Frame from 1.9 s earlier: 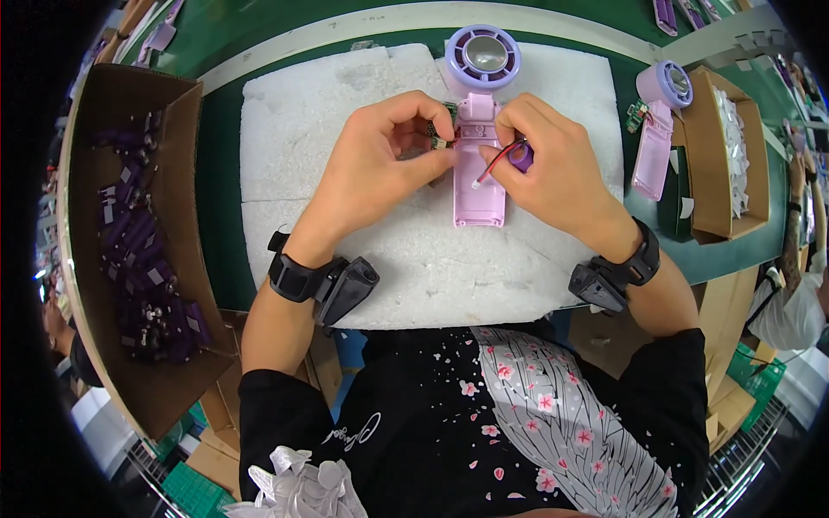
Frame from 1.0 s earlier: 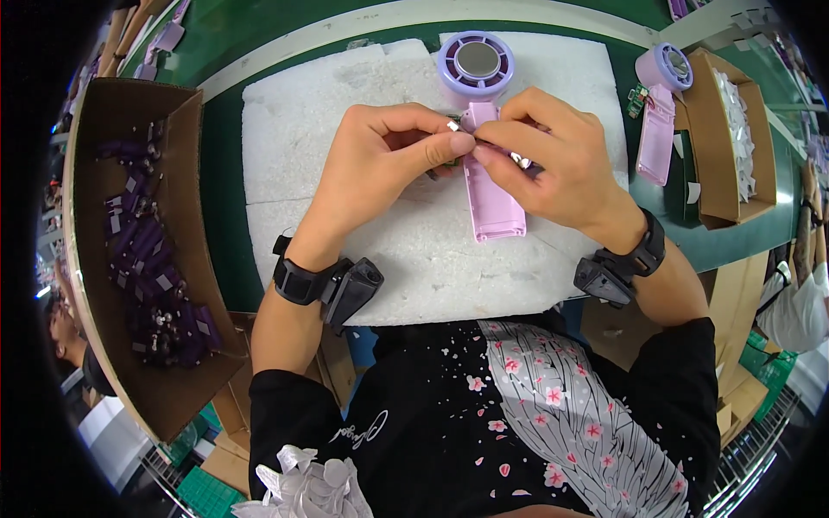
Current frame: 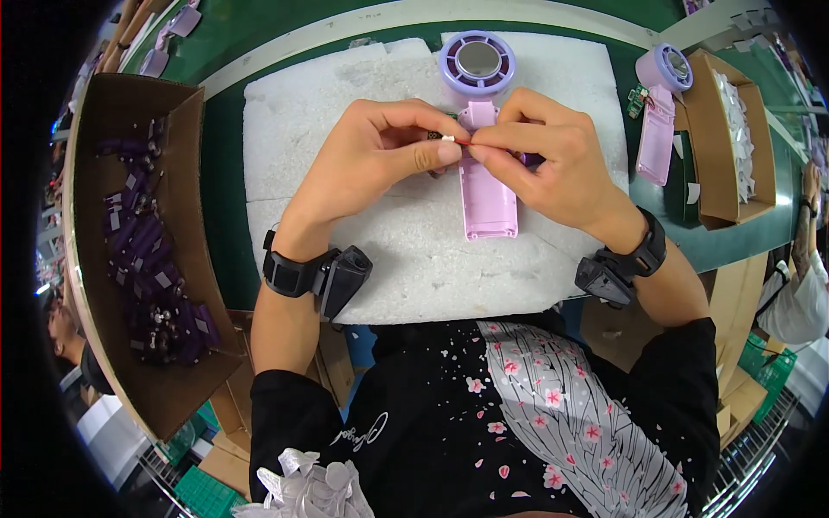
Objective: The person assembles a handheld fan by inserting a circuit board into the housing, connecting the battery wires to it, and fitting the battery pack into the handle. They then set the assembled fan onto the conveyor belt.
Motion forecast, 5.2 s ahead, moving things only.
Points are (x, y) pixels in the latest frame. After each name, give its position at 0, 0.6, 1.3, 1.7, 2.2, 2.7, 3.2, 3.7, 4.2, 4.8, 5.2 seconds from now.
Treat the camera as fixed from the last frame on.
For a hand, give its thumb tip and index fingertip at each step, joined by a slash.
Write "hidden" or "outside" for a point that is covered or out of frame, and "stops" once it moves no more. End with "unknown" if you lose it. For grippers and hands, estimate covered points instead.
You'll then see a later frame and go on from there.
small green circuit board: (442, 137) (449, 134) (451, 129) (454, 128) (457, 126) (474, 127) (484, 123) (490, 121) (492, 127) (477, 123) (484, 126)
purple battery pack with wires: (532, 159) (534, 164) (535, 166) (535, 169) (540, 165) (533, 152) (538, 144) (541, 141) (536, 143) (520, 138) (527, 142)
left hand: (451, 158)/(462, 137) (444, 161)/(462, 116) (447, 159)/(455, 113) (449, 157)/(455, 116) (454, 157)/(463, 116) (454, 156)/(471, 110) (456, 144)/(469, 117) (460, 147)/(472, 117) (460, 151)/(473, 123) (464, 151)/(468, 113) (462, 153)/(474, 110)
right hand: (484, 154)/(480, 141) (489, 159)/(488, 149) (491, 160)/(489, 149) (489, 162)/(487, 150) (492, 157)/(490, 147) (487, 144)/(489, 109) (491, 142)/(494, 101) (492, 141)/(487, 101) (487, 141)/(489, 109) (479, 134)/(484, 116) (490, 134)/(490, 117)

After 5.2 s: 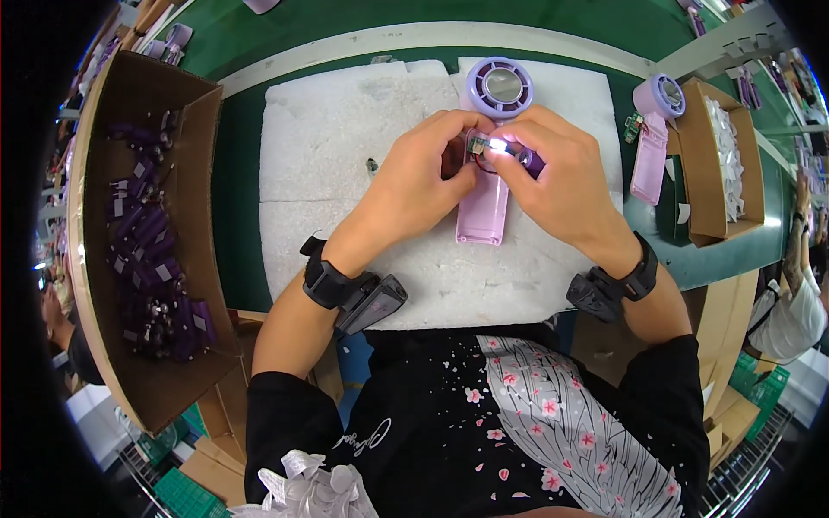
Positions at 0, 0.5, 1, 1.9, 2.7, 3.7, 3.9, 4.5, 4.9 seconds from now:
pink and lavender fan housing: (490, 146) (493, 148) (496, 147) (498, 146) (497, 146) (493, 146) (495, 146) (461, 126) (455, 133)
small green circuit board: (492, 145) (491, 157) (493, 153) (492, 156) (497, 158) (498, 152) (497, 158) (461, 132) (454, 142)
purple battery pack with wires: (532, 162) (530, 173) (534, 169) (525, 179) hidden (535, 159) (538, 162) (530, 147) (520, 161)
white adhesive backing paper: hidden hidden hidden hidden hidden hidden hidden (536, 154) (521, 161)
left hand: (471, 170)/(484, 130) (471, 181)/(494, 131) (477, 176)/(499, 132) (480, 176)/(501, 132) (485, 151)/(498, 133) (480, 155)/(507, 134) (477, 156)/(507, 141) (444, 143)/(474, 121) (436, 159)/(464, 127)
right hand: (498, 153)/(498, 137) (501, 166)/(500, 152) (504, 163)/(507, 142) (506, 165)/(505, 146) (504, 162)/(501, 140) (508, 153)/(518, 142) (505, 163)/(517, 149) (527, 166)/(513, 135) (530, 156)/(534, 137)

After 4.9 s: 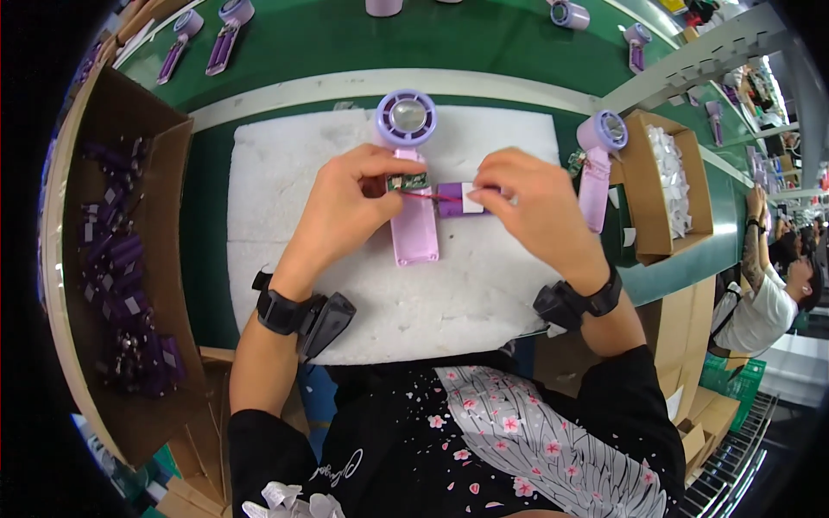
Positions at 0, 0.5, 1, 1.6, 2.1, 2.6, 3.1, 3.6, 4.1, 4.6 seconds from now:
pink and lavender fan housing: (409, 174) (415, 171) (417, 169) (414, 167) (409, 172) (383, 186) (375, 194) (404, 163) (411, 163) (405, 158)
small green circuit board: (408, 183) (413, 180) (414, 176) (411, 173) (407, 179) (385, 198) (376, 206) (404, 171) (409, 168) (403, 164)
pink and lavender fan housing: (637, 44) (637, 44) (637, 44) (637, 44) (637, 44) (637, 44) (657, 23) (768, 146) (573, 182) (582, 203)
left hand: (392, 198)/(418, 167) (392, 197)/(422, 168) (392, 192)/(422, 164) (394, 189)/(420, 160) (391, 195)/(416, 166) (358, 216)/(385, 186) (354, 223)/(378, 194) (381, 187)/(407, 161) (391, 182)/(415, 154) (383, 179)/(408, 149)
right hand: (480, 193)/(484, 174) (476, 215)/(482, 207) (475, 210)/(478, 201) (480, 199)/(476, 182) (688, 163)/(690, 164) (677, 61)/(672, 48) (660, 60)/(660, 47) (760, 214)/(756, 179) (563, 213)/(579, 174) outside

